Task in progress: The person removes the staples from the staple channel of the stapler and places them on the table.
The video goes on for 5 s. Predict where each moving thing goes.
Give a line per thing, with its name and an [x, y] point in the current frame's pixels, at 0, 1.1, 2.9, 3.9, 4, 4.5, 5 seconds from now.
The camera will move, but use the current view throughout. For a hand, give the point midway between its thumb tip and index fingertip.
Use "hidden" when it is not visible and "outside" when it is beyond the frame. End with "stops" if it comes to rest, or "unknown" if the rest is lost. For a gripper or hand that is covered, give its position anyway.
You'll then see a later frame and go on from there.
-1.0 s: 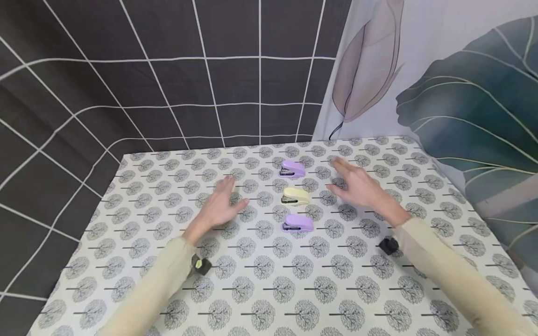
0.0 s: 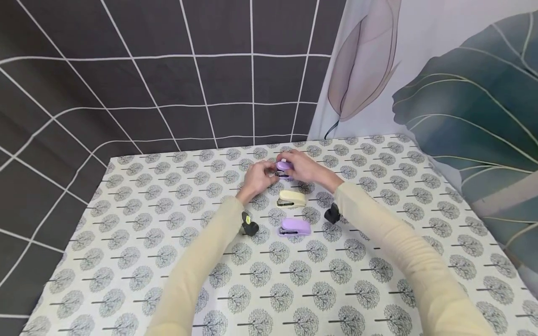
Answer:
purple mini stapler: [286, 169] [291, 171] [298, 171] stops
right hand: [285, 168] [299, 162] unknown

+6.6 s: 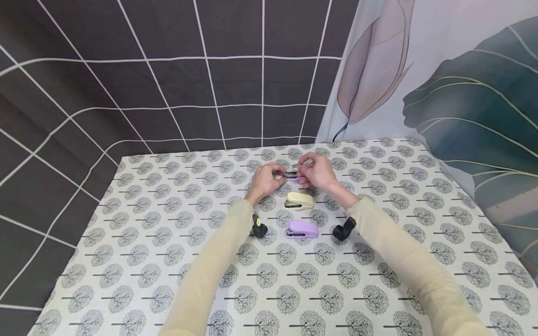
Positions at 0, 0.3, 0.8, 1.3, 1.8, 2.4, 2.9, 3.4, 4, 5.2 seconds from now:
small strip of metal staples: [298, 166] [304, 163] [316, 157] [328, 157] [340, 159] [338, 170] [336, 172] [335, 173] hidden hidden
right hand: [302, 166] [308, 163] [321, 156] [333, 156] [345, 157] [344, 168] [340, 172] [340, 175] [341, 176] [314, 189]

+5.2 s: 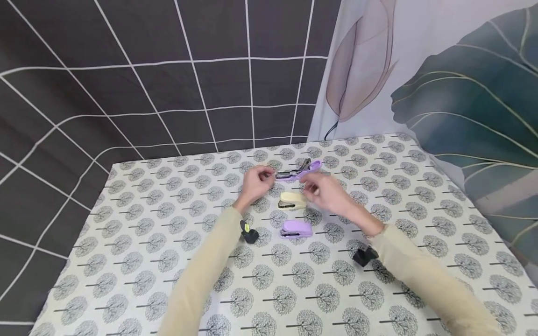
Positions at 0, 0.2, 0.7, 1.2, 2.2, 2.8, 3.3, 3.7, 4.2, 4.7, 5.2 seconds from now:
pale yellow mini stapler: [293, 201] [290, 199] [289, 198] [288, 197] [287, 196] [294, 196] [297, 196] [299, 197] [301, 197] stops
left hand: [277, 176] [274, 184] [286, 204] stops
right hand: [306, 188] [293, 197] [288, 196] [287, 196] [292, 196] [304, 190] [309, 191] [314, 190] [319, 191] [324, 195] [332, 184]

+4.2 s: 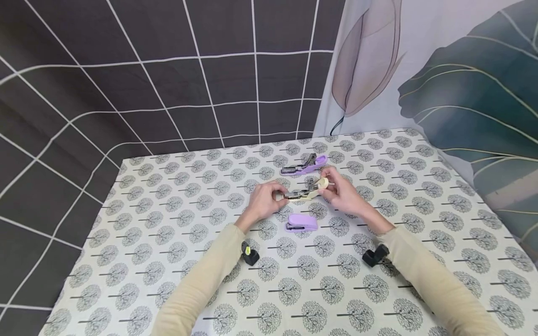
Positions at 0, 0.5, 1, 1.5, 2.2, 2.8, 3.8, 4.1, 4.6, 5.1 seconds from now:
right hand: [325, 186] [329, 190] [337, 179] [316, 178] [301, 195] [298, 199] [294, 199] stops

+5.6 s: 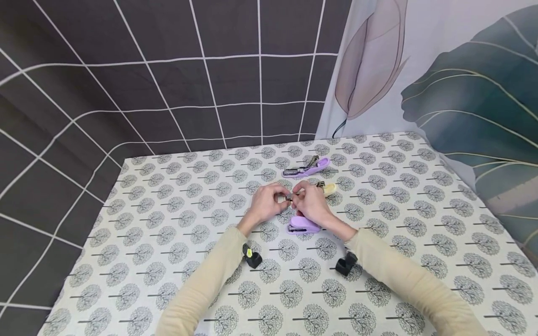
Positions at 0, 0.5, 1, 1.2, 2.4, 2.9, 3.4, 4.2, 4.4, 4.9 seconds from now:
small strip of metal staples: hidden hidden hidden [295, 192] [309, 181] [318, 177] [330, 174] [347, 175] [349, 176] [351, 181]
right hand: [296, 196] [296, 197] [298, 194] [300, 193] [314, 182] [322, 178] [334, 176] [351, 176] [353, 177] [357, 181]

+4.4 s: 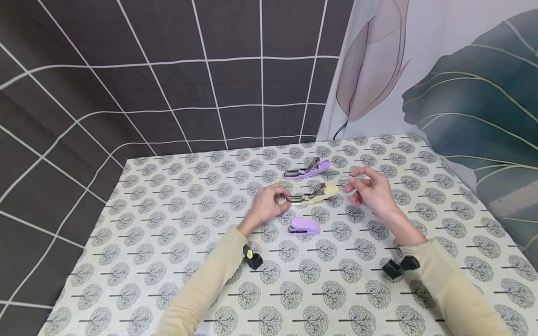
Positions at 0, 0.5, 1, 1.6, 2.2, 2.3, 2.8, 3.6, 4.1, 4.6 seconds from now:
small strip of metal staples: [350, 177] [351, 182] [350, 188] [348, 193] [347, 195] [347, 195] [347, 195] hidden hidden hidden
right hand: [354, 179] [357, 183] [357, 188] [355, 194] [354, 196] [354, 196] [354, 198] [355, 198] [359, 196] [338, 213]

